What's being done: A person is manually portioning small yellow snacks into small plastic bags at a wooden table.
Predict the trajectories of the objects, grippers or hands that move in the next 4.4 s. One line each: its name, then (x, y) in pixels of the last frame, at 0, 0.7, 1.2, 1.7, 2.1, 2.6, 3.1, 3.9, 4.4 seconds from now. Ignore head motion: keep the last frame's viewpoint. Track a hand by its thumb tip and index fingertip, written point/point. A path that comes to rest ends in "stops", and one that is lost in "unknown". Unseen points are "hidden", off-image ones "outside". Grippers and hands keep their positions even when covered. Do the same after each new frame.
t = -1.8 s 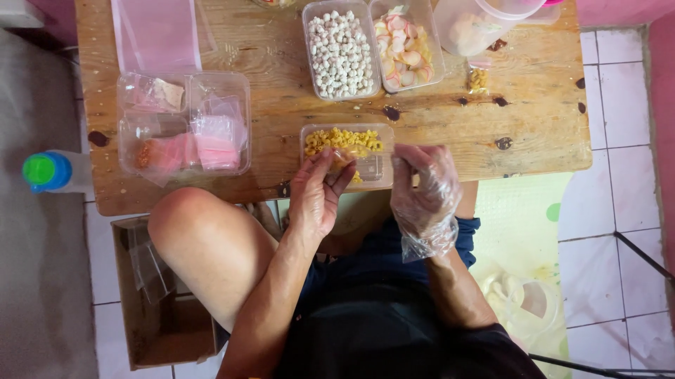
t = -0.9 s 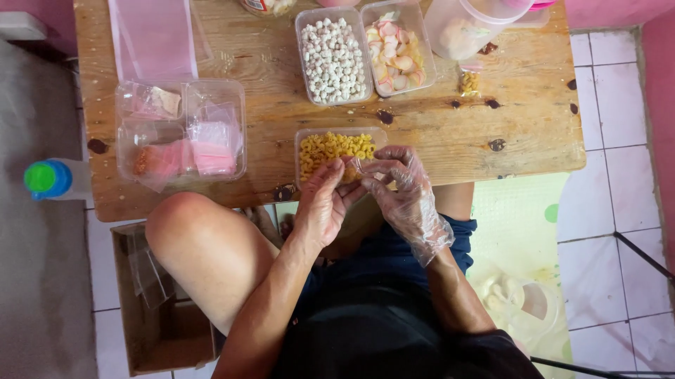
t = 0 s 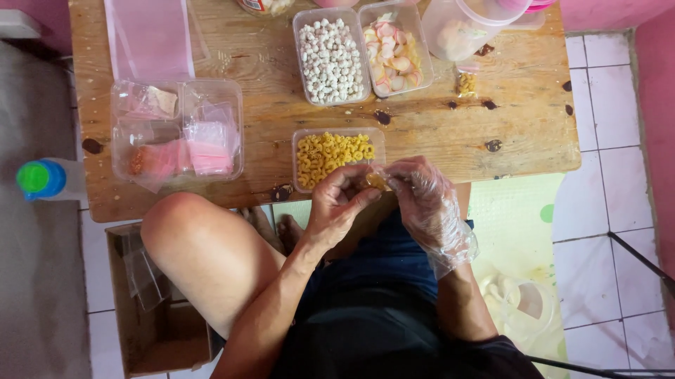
small clear zip bag of yellow snacks: (377, 180) (375, 186) (378, 191) (381, 187) (379, 190) (376, 189) (369, 187) (464, 84) (460, 80)
left hand: (380, 191)/(373, 167) (392, 199)/(386, 171) (376, 180)/(378, 174) (375, 186)/(372, 170) (378, 188)/(371, 166) (370, 184)/(361, 168) (359, 177)/(351, 164) (349, 171)/(339, 155) (348, 170)/(339, 152)
right hand: (387, 176)/(387, 176) (388, 178)/(388, 174) (387, 181)/(396, 173) (387, 184)/(394, 177) (381, 187)/(389, 181) (383, 186)/(392, 177) (368, 201)/(382, 178) (460, 89)/(473, 74) (459, 97)/(460, 77)

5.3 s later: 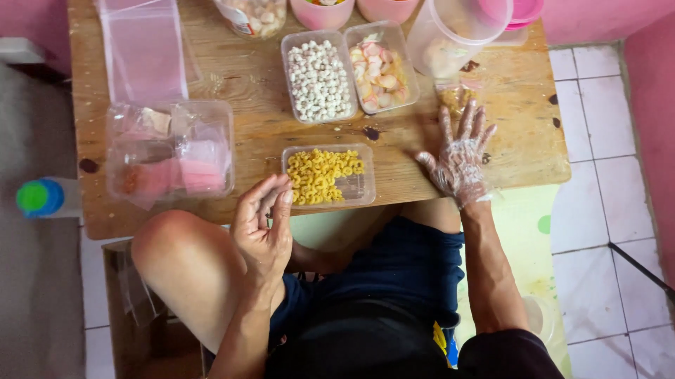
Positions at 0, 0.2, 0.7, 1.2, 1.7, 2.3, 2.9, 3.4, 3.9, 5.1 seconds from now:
small clear zip bag: hidden hidden hidden hidden hidden hidden (153, 115) (341, 161) (341, 160) (328, 149)
left hand: (288, 195)/(274, 177) (266, 189)/(247, 171) (175, 111)/(179, 112) (196, 155)/(200, 137) (185, 139)/(189, 139) (196, 145)/(204, 139) (176, 137)/(176, 128) (345, 167)/(345, 131) (347, 154)/(337, 138) (335, 144)/(328, 143)
right hand: (414, 158)/(444, 110) (393, 194)/(418, 145) (390, 181)/(403, 165) (381, 166)/(392, 156) (380, 167)/(393, 158) (381, 169)/(394, 159) (384, 169)/(395, 160) (356, 168)/(363, 155) (381, 164)/(384, 160) (391, 180)/(392, 177)

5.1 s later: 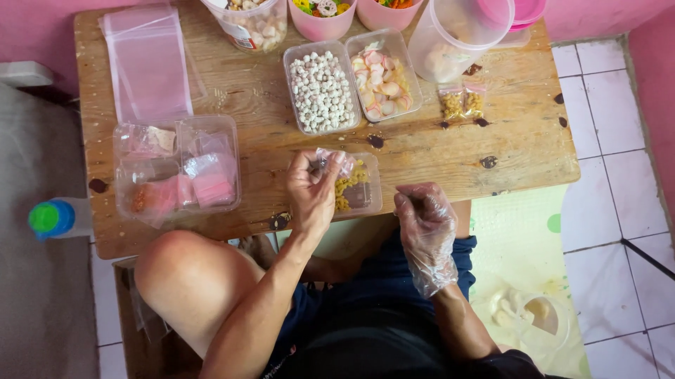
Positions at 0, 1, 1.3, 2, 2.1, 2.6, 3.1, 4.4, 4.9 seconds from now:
small clear zip bag: (333, 163) (349, 189) (345, 174) (358, 186) (358, 186) (310, 165) (294, 166) (306, 187) (307, 186)
left hand: (341, 158)/(334, 157) (355, 170)/(344, 159) (367, 180)/(341, 145) (370, 181)/(345, 152) (371, 181)/(346, 154) (326, 152)/(305, 142) (304, 152)/(287, 146) (317, 176)/(297, 165) (319, 173)/(299, 163)
right hand: (398, 192)/(399, 189) (356, 210)/(350, 203) (369, 206)/(362, 193) (393, 197)/(387, 188) (385, 195)/(375, 190) (392, 175)/(392, 171) (375, 192)/(374, 188) (387, 172)/(384, 176) (391, 171)/(388, 174)

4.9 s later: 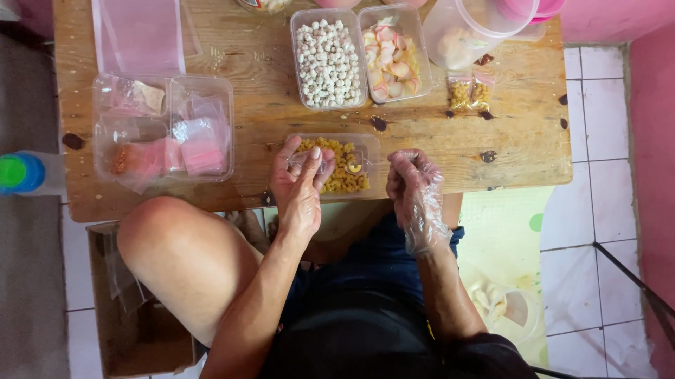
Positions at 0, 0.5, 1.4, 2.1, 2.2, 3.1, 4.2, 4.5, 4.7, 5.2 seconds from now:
small clear plastic spoon: (368, 165) (366, 154) (367, 163) (365, 169) (367, 169) (365, 157) (367, 170) (368, 167) (356, 156) (356, 158)
left hand: (320, 151)/(299, 137) (322, 153)/(304, 140) (319, 150)/(300, 138) (318, 150)/(301, 139) (319, 150)/(301, 139) (322, 150)/(312, 140) stops
right hand: (394, 155)/(392, 158) (399, 148)/(393, 147) (392, 153)/(386, 155) (381, 162)/(379, 163) (386, 158)/(381, 162) (398, 147)/(394, 150) (380, 160)/(377, 160) (395, 158)/(390, 159) (388, 153)/(382, 154) (382, 150)/(384, 153)

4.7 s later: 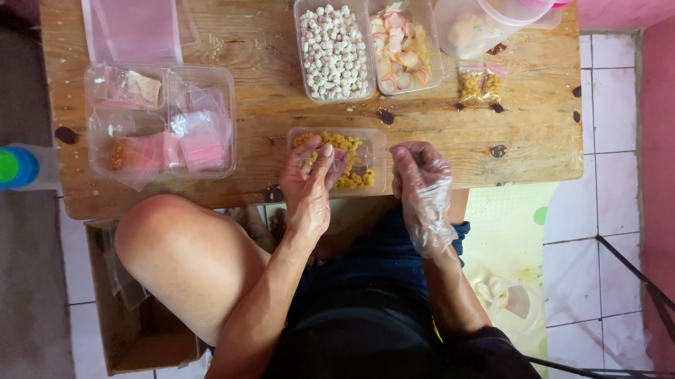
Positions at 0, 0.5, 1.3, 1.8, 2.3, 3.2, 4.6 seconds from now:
small clear zip bag: (320, 161) (320, 162) (320, 161) (320, 162) (321, 161) (319, 162) (339, 166)
small clear plastic spoon: (365, 154) (364, 154) (377, 169) (358, 156) (368, 163) (372, 160) (368, 170)
left hand: (331, 147)/(319, 137) (331, 148)/(320, 139) (333, 147)/(322, 138) (332, 148)/(321, 140) (334, 149)/(322, 138) (334, 148)/(323, 137) (349, 172)/(318, 129)
right hand: (399, 150)/(393, 152) (391, 146)/(393, 149) (399, 145)/(393, 153) (391, 144)/(383, 146) (387, 148)/(386, 152) (397, 145)/(392, 149) (391, 167)/(383, 166)

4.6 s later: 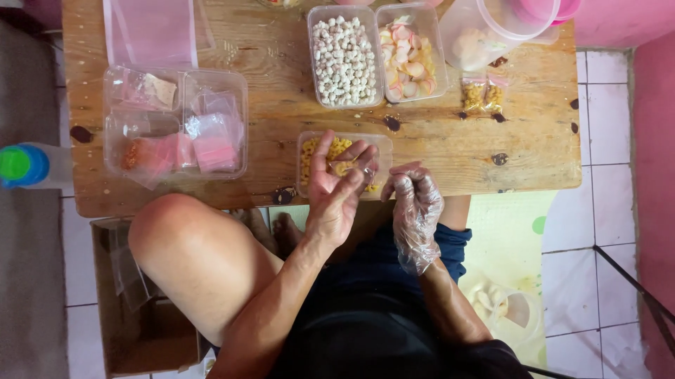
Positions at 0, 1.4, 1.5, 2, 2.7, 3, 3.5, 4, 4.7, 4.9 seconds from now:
small clear zip bag: (350, 168) (363, 172) (364, 177) (371, 184) (367, 178) (361, 171) (358, 171) (353, 173) stops
small clear plastic spoon: (378, 173) (391, 178) (391, 180) (393, 183) (390, 175) (383, 161) (384, 164) (385, 171) (391, 157) (384, 157)
left hand: (361, 174)/(330, 132) (378, 178)/(368, 149) (393, 197)/(376, 151) (400, 204)/(388, 165) (388, 191)/(380, 157) (380, 181)/(366, 142) (378, 181)/(365, 144) (371, 180)/(358, 148) stops
right hand: (400, 170)/(392, 170) (422, 174)/(413, 173) (422, 173)/(415, 171) (416, 169)/(411, 176) (425, 164)/(417, 167) (403, 150)/(417, 142) (396, 150)/(401, 145) (396, 149)/(398, 143) (418, 139)/(425, 134) (409, 139)/(411, 136)

